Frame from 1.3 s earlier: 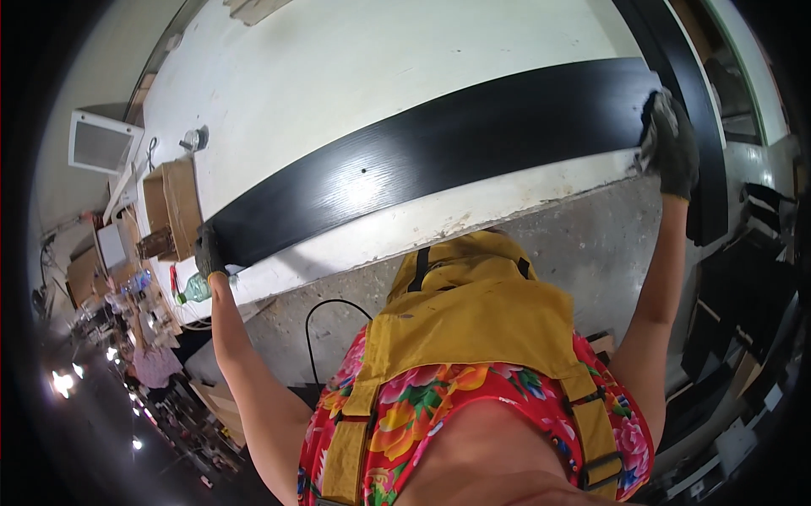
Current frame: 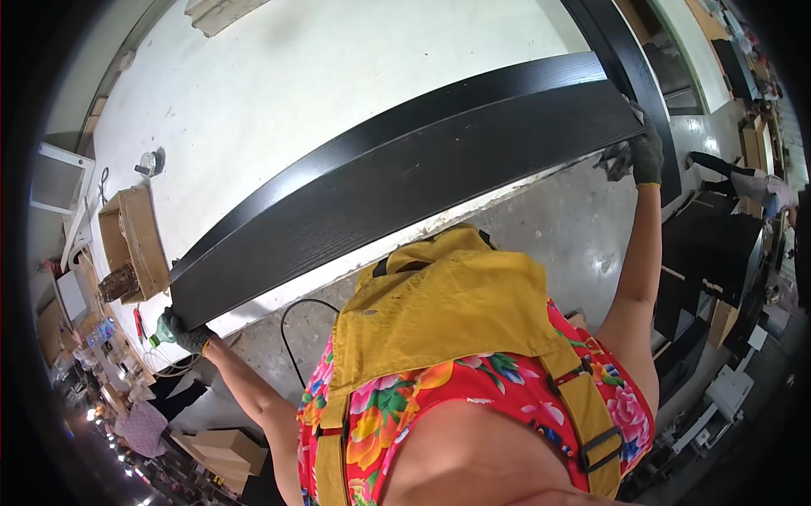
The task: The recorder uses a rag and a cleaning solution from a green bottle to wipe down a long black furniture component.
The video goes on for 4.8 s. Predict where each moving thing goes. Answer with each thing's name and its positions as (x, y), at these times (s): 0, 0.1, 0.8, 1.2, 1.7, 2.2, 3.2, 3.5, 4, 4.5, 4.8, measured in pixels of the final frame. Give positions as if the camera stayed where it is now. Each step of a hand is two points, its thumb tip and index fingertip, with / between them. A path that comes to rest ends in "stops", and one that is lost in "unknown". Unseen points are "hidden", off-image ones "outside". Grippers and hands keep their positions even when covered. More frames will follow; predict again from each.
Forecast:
long black wood-grain panel: (399, 187) (397, 176) (379, 152) stops
gray-white rag: (617, 157) (613, 150) (611, 119) (562, 101) (479, 141) (617, 144) (507, 80) (417, 147) (273, 184) (474, 46) (267, 146)
left hand: (170, 318)/(165, 311) (173, 320)/(168, 312) (313, 248)/(280, 183) (319, 246)/(293, 179) (316, 240)/(294, 183) (324, 240)/(286, 181) (234, 244)/(202, 239) (238, 225)/(233, 210) (252, 234)/(242, 234) (277, 194)/(232, 196) (294, 181)/(239, 182)
right hand: (630, 120)/(629, 104) (628, 118)/(627, 95) (519, 80)/(534, 55) (510, 68)/(509, 52) (393, 188)/(371, 156) (640, 114)/(636, 97) (504, 88)/(488, 62) (447, 156)/(410, 143) (280, 187)/(249, 189) (460, 51)/(438, 36) (257, 143)/(241, 137)

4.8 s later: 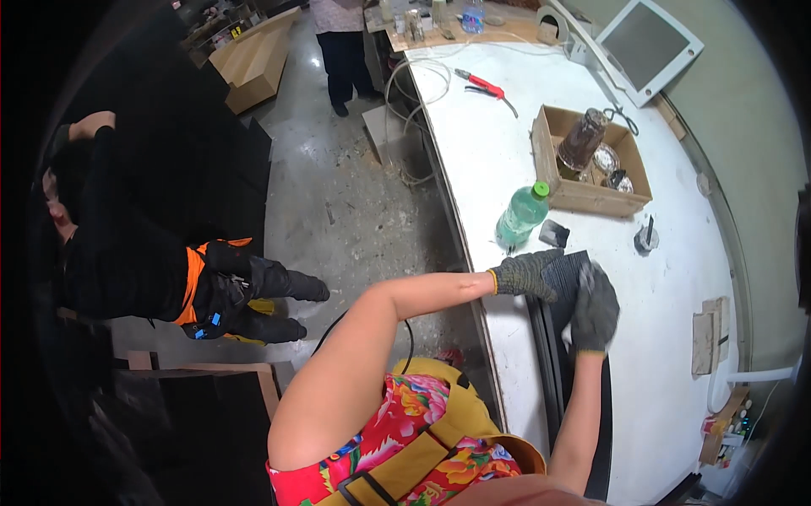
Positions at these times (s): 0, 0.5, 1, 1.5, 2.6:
gray-white rag: (583, 291) (597, 330) (587, 370) (574, 357) (573, 360)
left hand: (552, 303)/(559, 251) (560, 307)/(566, 256) (559, 312)/(565, 261) (537, 247)/(502, 191) (550, 225)/(538, 198)
right hand: (589, 287)/(594, 271) (602, 346)/(614, 332) (599, 382)/(624, 362) (584, 352)/(600, 331) (584, 356)/(600, 336)

